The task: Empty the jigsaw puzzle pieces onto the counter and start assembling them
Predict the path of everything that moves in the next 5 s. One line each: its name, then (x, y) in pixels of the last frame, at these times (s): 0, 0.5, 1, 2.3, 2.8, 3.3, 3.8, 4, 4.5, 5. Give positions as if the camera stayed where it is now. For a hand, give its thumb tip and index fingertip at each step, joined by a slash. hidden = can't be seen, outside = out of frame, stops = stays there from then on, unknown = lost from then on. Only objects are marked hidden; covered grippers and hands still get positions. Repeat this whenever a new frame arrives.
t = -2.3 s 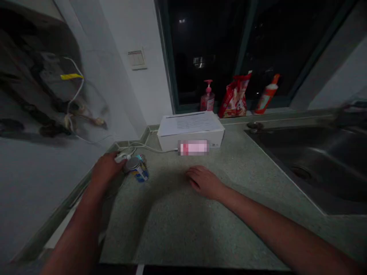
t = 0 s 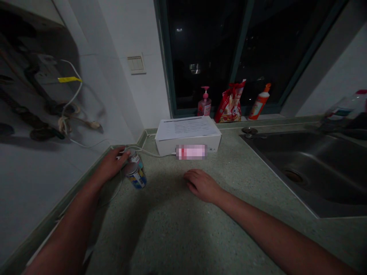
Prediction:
blue and yellow puzzle can: (136, 176) (136, 176) (136, 176) (139, 176) (173, 183) (178, 189) (163, 182) stops
round metal can lid: (131, 170) (131, 170) (131, 170) hidden (161, 179) (169, 182) (163, 175) stops
left hand: (129, 151)/(127, 149) (189, 194)/(187, 200) (191, 208)/(188, 217) (141, 165)/(134, 157) (169, 179)/(167, 169) (175, 188)/(172, 173) (168, 178)/(164, 166) stops
right hand: (189, 184)/(183, 179) (188, 185)/(183, 180) (188, 185)/(182, 180) (188, 188)/(182, 184) (180, 200)/(177, 176) (181, 202)/(175, 180) (179, 169)/(177, 165) (178, 168)/(175, 162) (179, 168)/(177, 161) (182, 166)/(179, 160)

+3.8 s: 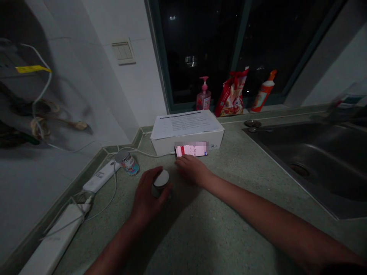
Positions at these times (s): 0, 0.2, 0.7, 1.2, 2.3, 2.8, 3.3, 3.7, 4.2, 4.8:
blue and yellow puzzle can: (161, 186) (162, 186) (162, 187) (163, 187) (164, 187) (163, 187) (170, 187) (171, 187) (180, 195) (181, 202)
round metal can lid: (161, 179) (161, 179) (163, 180) (163, 180) (164, 180) (164, 180) (169, 179) (172, 180) (186, 186) (191, 194)
left hand: (167, 182)/(162, 169) (168, 184)/(162, 170) (168, 184)/(164, 170) (168, 185)/(164, 170) (169, 185)/(164, 171) (169, 185)/(164, 171) (178, 191)/(170, 174) (180, 191)/(172, 176) (188, 203)/(185, 181) (193, 215)/(192, 192)
right hand: (179, 170)/(176, 166) (178, 168)/(175, 162) (179, 168)/(176, 161) (182, 166)/(178, 160) (182, 166)/(176, 158) (183, 168)/(176, 160) (194, 182)/(186, 175) (198, 175)/(191, 170) (183, 194)/(182, 179) (184, 202)/(185, 190)

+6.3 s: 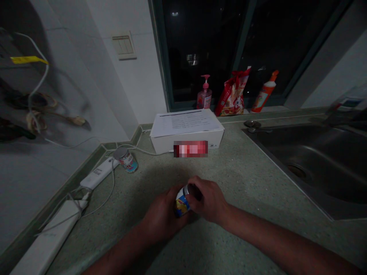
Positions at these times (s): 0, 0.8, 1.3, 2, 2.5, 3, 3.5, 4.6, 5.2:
blue and yellow puzzle can: (183, 202) (177, 220) (181, 195) (180, 188) (174, 187) (177, 185) (176, 184) (177, 181) (177, 176)
round metal can lid: (190, 192) (191, 201) (188, 186) (188, 186) (202, 167) (229, 160) (228, 154) (231, 153) (231, 153)
left hand: (191, 214)/(190, 192) (188, 229)/(193, 213) (189, 206)/(185, 182) (178, 196)/(181, 178) (177, 192)/(174, 174) (178, 194)/(174, 174) (179, 194)/(175, 176) (175, 186)/(186, 176) (175, 186)/(188, 175)
right hand: (184, 195)/(188, 191) (193, 210)/(180, 192) (186, 200)/(182, 176) (192, 196)/(181, 181) (202, 176)/(199, 161) (229, 164)/(226, 153) (231, 159)/(231, 147) (209, 175)/(203, 169) (207, 178)/(200, 172)

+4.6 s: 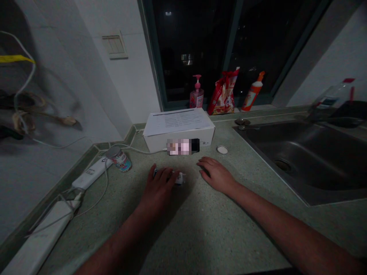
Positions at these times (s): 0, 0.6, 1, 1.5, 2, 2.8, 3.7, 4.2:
blue and yellow puzzle can: (170, 178) (170, 174) (167, 173) (156, 173) (146, 176) (137, 172) (151, 167) (151, 166)
pile of jigsaw puzzle pieces: hidden (186, 181) (189, 184) (183, 184) (178, 183) stops
left hand: (168, 183)/(179, 173) (168, 182)/(181, 172) (164, 181)/(177, 173) (154, 182)/(169, 173) (145, 186)/(162, 178) (136, 182)/(153, 174) (156, 170)/(149, 158) (156, 171)/(149, 161)
right hand: (202, 171)/(196, 166) (199, 174)/(193, 169) (199, 174)/(193, 170) (199, 174)/(193, 170) (199, 174)/(193, 170) (200, 174)/(194, 170) (200, 174)/(194, 170) (191, 165)/(188, 161)

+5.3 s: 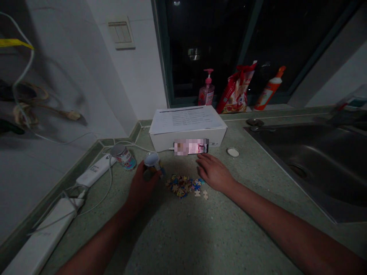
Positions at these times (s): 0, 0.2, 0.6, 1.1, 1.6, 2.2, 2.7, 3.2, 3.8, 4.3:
blue and yellow puzzle can: (154, 166) (155, 166) (155, 166) (155, 166) (155, 166) (149, 160) stops
pile of jigsaw puzzle pieces: (185, 186) (185, 186) (188, 185) (189, 185) (184, 185) (184, 185) (189, 186) (194, 185) (194, 185) (191, 183)
left hand: (159, 171)/(152, 160) (158, 173)/(145, 157) (180, 206)/(190, 193) (181, 205)/(190, 191) (155, 173)/(138, 160) (156, 168)/(143, 155) (186, 197)/(186, 177) (187, 187)/(191, 183) (191, 198)/(196, 192) (196, 199)/(201, 196)
right hand: (199, 167)/(196, 162) (200, 167)/(196, 162) (199, 167)/(196, 162) (199, 167)/(196, 160) (199, 168)/(195, 164) (200, 168)/(195, 164) (200, 168)/(195, 164) (198, 174)/(191, 170) (203, 181)/(194, 179) (202, 184)/(191, 179)

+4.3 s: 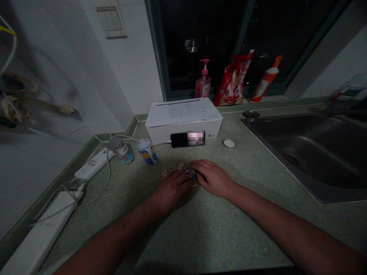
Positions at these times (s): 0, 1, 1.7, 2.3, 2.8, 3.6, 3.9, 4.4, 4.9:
blue and yellow puzzle can: (148, 152) (148, 152) (183, 170) (183, 170) (182, 169) (184, 173) (183, 174) (184, 168) (184, 168)
pile of jigsaw puzzle pieces: (187, 173) (181, 178) (189, 186) stops
left hand: (192, 188)/(197, 185) (159, 159)/(142, 145) (180, 178)/(185, 165) (180, 177)/(185, 163) (177, 177)/(183, 162) (183, 181)/(188, 166) (185, 183)/(182, 163) (178, 177)/(177, 162) (177, 175)/(176, 160)
right hand: (199, 174)/(188, 169) (196, 174)/(187, 171) (190, 182)/(189, 182) (190, 178)/(194, 181) (194, 174)/(190, 178) (188, 185)/(182, 181) (189, 182)/(187, 177) (195, 172)/(192, 170) (194, 172)/(191, 171)

